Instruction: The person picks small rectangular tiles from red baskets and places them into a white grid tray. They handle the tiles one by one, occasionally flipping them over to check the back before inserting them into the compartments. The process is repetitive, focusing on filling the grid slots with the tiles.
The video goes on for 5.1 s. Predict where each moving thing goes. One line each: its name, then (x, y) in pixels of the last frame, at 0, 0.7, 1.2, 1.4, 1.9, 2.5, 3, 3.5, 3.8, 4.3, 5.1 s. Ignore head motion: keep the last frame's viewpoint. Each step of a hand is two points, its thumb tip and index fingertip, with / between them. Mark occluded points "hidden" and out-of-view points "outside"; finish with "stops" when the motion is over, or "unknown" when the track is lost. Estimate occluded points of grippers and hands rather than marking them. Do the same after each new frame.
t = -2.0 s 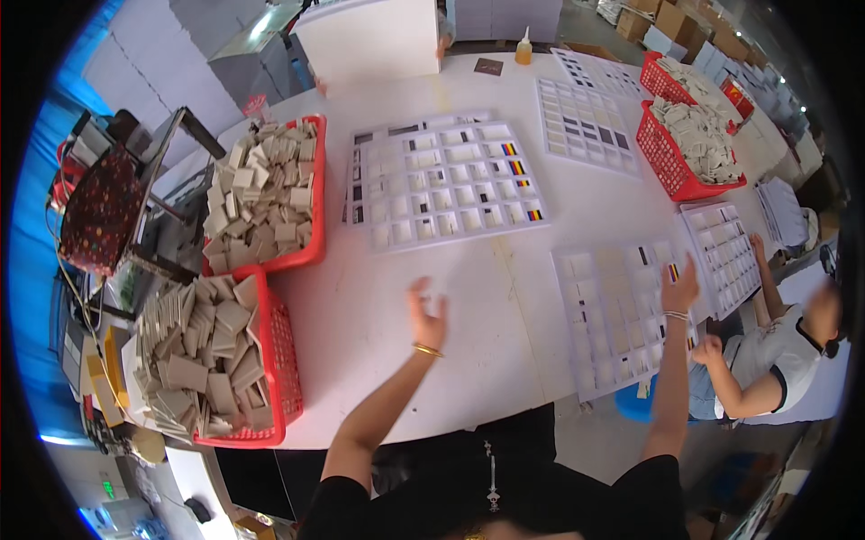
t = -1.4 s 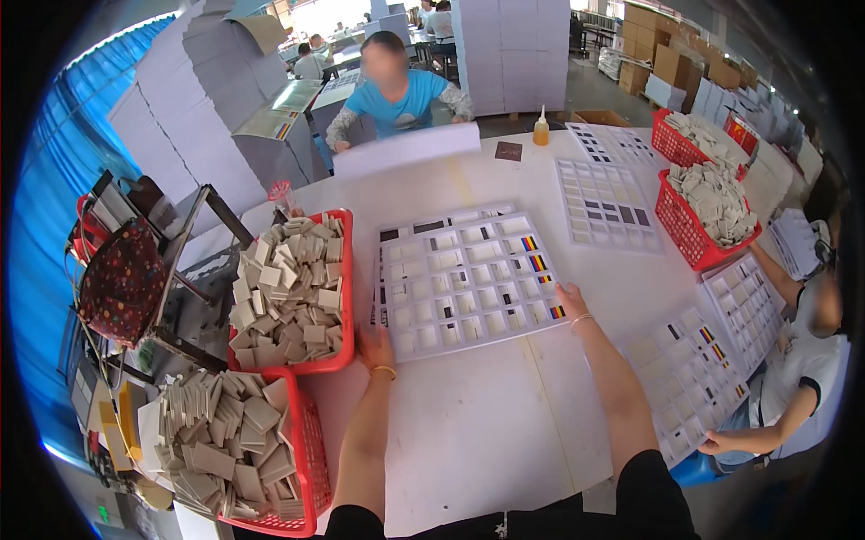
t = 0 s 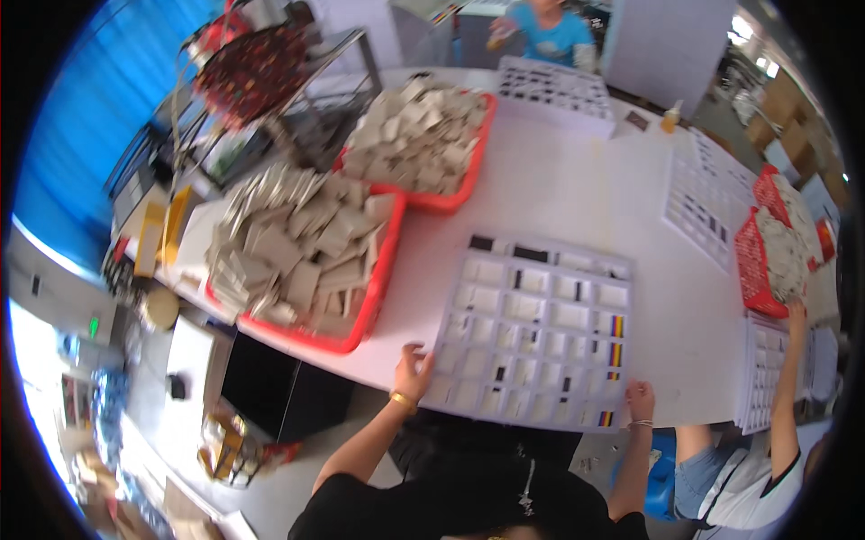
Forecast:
large beige tile: hidden hidden hidden hidden hidden (328, 241) (504, 351) (524, 352) (524, 317) stops
large beige tile: hidden hidden hidden hidden hidden hidden hidden (545, 357) (591, 322) (582, 297) (526, 288)
left hand: (432, 356)/(419, 345) (434, 365)/(421, 351) (356, 233)/(362, 213) (355, 223)/(357, 209) (356, 251)/(356, 238) (326, 256)/(318, 220) (491, 371)/(498, 340) (515, 369)/(513, 346) (507, 336)/(517, 307) (503, 334)/(512, 310) (499, 346)/(507, 333)
right hand: (632, 379)/(630, 387) (631, 391)/(635, 391) (625, 373)/(636, 361) (620, 376)/(628, 366) (605, 367)/(612, 357) (599, 361)/(604, 353) (517, 352)/(514, 325) (532, 365)/(533, 347) (596, 328)/(604, 316) (590, 302)/(595, 293) (534, 291)/(540, 287)

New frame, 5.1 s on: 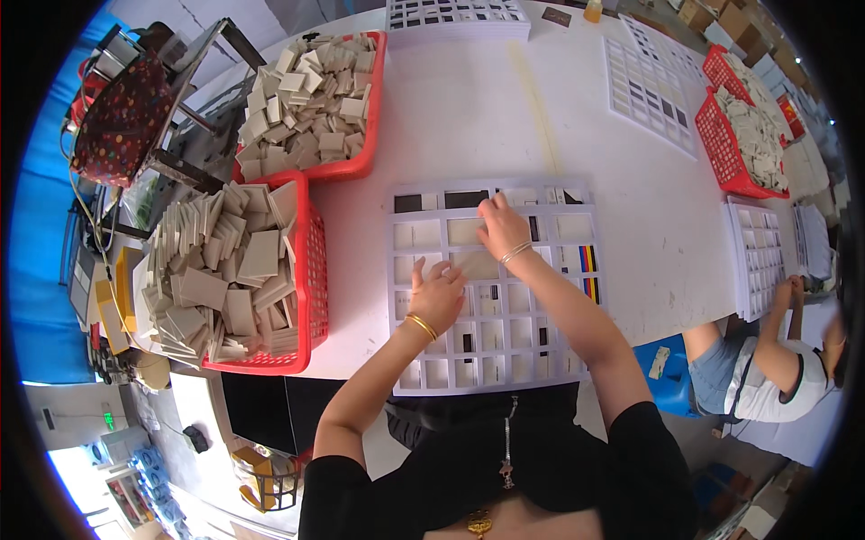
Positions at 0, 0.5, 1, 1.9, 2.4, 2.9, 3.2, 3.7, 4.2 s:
small beige tile: hidden hidden hidden hidden hidden (475, 267) (491, 257) (471, 281) (473, 269)
small beige tile: hidden hidden hidden hidden (343, 102) (469, 289) (443, 289) (448, 288) (426, 290)
small beige tile: hidden hidden hidden hidden (343, 102) (471, 295) (454, 300) (447, 315) (431, 307)
left hand: (459, 298)/(464, 280) (403, 170)/(405, 157) (364, 133)/(342, 119) (325, 109)/(314, 111) (359, 107)/(353, 106) (482, 281)/(475, 249) (438, 269)/(440, 264) (459, 293)/(450, 265) (437, 278)/(436, 272)
right hand: (480, 226)/(486, 220) (473, 258)/(470, 244) (471, 261)/(468, 245) (471, 258)/(466, 242) (477, 224)/(479, 207) (486, 254)/(473, 249) (496, 252)/(488, 241) (477, 289)/(469, 271) (487, 268)/(481, 253)

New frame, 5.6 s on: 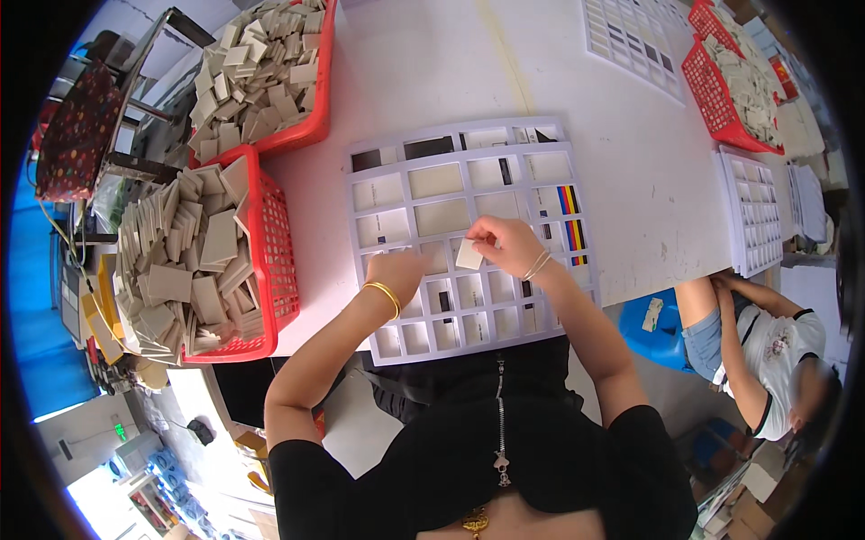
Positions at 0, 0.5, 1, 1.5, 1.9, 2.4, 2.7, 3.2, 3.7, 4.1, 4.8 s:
small beige tile: hidden (399, 270) (434, 278) (428, 275) (440, 273) (440, 293) stops
small beige tile: hidden (403, 272) (442, 271) (439, 262) (456, 249) (485, 264) (476, 288) (470, 289) stops
left hand: (416, 269)/(419, 262) (385, 248)/(389, 243) (435, 274)/(430, 256) (431, 267)/(429, 246) (428, 270)/(423, 260) (437, 286)/(438, 280) (427, 299)/(440, 288) (429, 316)/(442, 302) (429, 315)/(444, 301) (400, 305)/(403, 291) (370, 303)/(360, 292)
right hand: (479, 244)/(476, 235) (469, 249)/(464, 243) (447, 264)/(437, 255) (448, 275)/(448, 261) (467, 259)/(465, 247) (496, 264)/(497, 247) (482, 284)/(476, 275) (475, 288)/(475, 279) (486, 304)/(483, 298) (484, 307)/(478, 302) (577, 248)/(597, 232)

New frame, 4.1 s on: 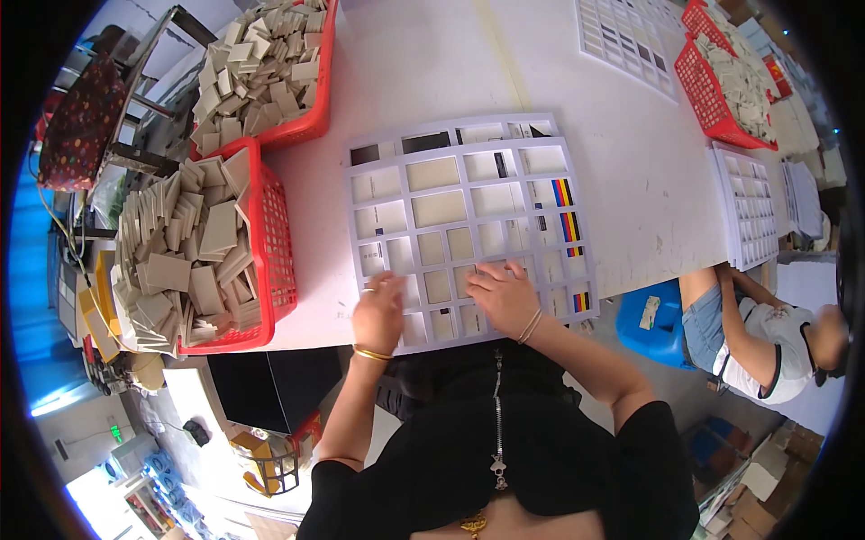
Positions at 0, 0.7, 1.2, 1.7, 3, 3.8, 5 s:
white grid tray with colored stripes: (468, 242) (469, 240) (601, 204) (643, 208) (749, 206) stops
large beige tile: hidden hidden hidden hidden (189, 234) (416, 216) (433, 179)
large beige tile: hidden hidden hidden hidden (195, 229) (452, 207) (424, 154)
left hand: (397, 297)/(400, 283) (367, 297)/(357, 286) (509, 268)/(503, 240) (272, 224)/(277, 213) (200, 247)/(185, 244) (393, 205)/(395, 209) (416, 211)/(427, 202)
right hand: (481, 298)/(475, 293) (572, 241)/(592, 225) (705, 223)/(708, 222) (684, 206)/(697, 192) (443, 239)/(434, 216) (467, 209)/(474, 196) (444, 142)/(440, 138)

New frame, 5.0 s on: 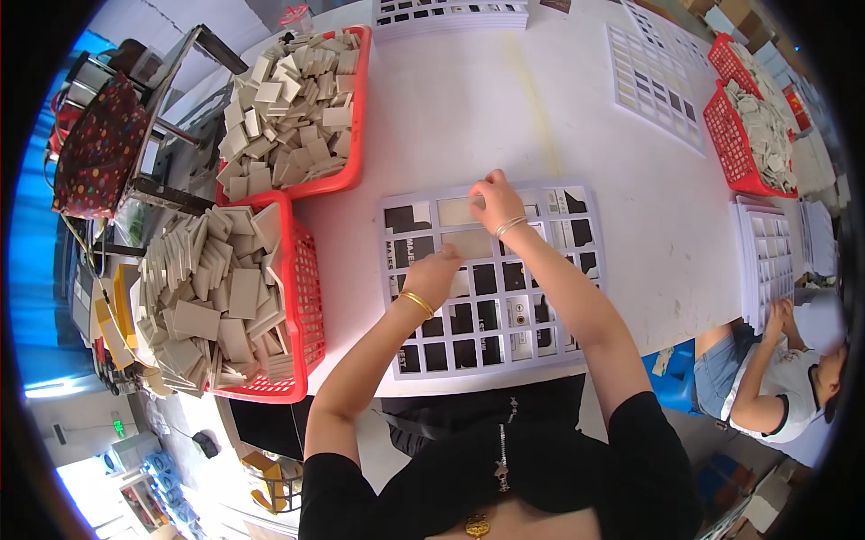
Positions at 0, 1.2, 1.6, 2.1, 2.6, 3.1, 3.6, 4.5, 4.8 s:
small beige tile: hidden hidden hidden (296, 117) (457, 246) (460, 275) stops
small beige tile: hidden hidden hidden (296, 117) (443, 263) (413, 276) (446, 271) (484, 275) (484, 275)
small beige tile: hidden hidden hidden (295, 117) (444, 274) (418, 292) (444, 297) (460, 313) (461, 313)
small beige tile: hidden hidden hidden hidden (444, 271) (422, 294) (446, 297) hidden hidden
left hand: (448, 272)/(459, 263) (350, 121)/(355, 94) (347, 114)/(351, 107) (310, 118)/(298, 105) (442, 260)/(441, 242) (420, 289)/(401, 271) (447, 293)/(434, 273) (452, 311)/(452, 302) (452, 315)/(456, 304)
right hand: (479, 201)/(475, 197) (473, 232)/(471, 223) (476, 234)/(474, 220) (471, 227)/(472, 217) (475, 242)/(469, 242) (464, 268)/(463, 262) (461, 274)/(458, 259) (488, 272)/(492, 268) (489, 279)/(490, 279)

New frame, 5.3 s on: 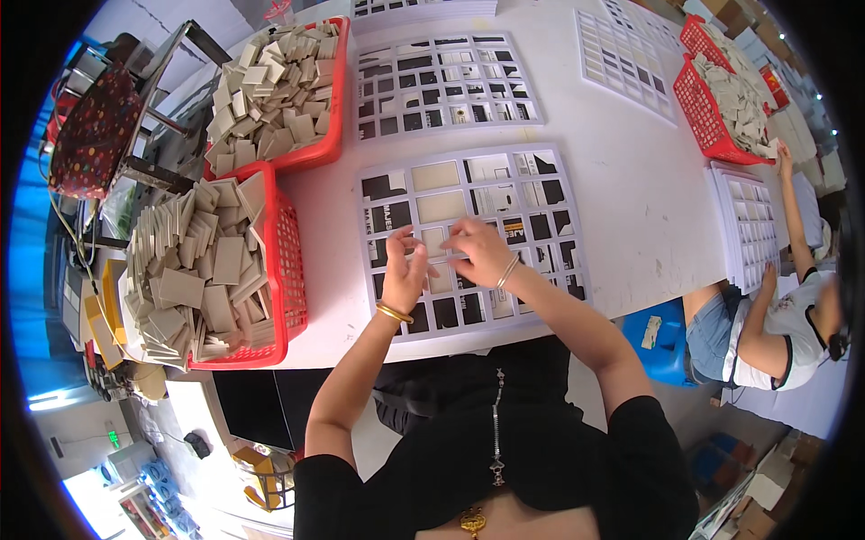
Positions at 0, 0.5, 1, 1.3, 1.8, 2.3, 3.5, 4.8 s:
white grid tray with black cells: (472, 243) (472, 243) (472, 243) (472, 243) (472, 243) (472, 243) (472, 243) (638, 228)
small beige tile: (438, 256) (472, 269) (467, 273) (468, 273) (479, 275) (480, 274) (468, 275) (468, 275)
left hand: (427, 251)/(417, 234) (387, 269)/(370, 253) (376, 300)/(361, 287) (427, 284)/(422, 267) (456, 271)/(455, 267) (474, 272)/(470, 263) (410, 271)/(411, 244) (561, 294)/(547, 249)
right hand: (453, 260)/(455, 253) (474, 264)/(475, 255) (470, 266)/(467, 260) (472, 273)/(471, 260) (491, 265)/(500, 259) (491, 264)/(502, 258) (613, 285)/(619, 276) (737, 283)/(738, 280)

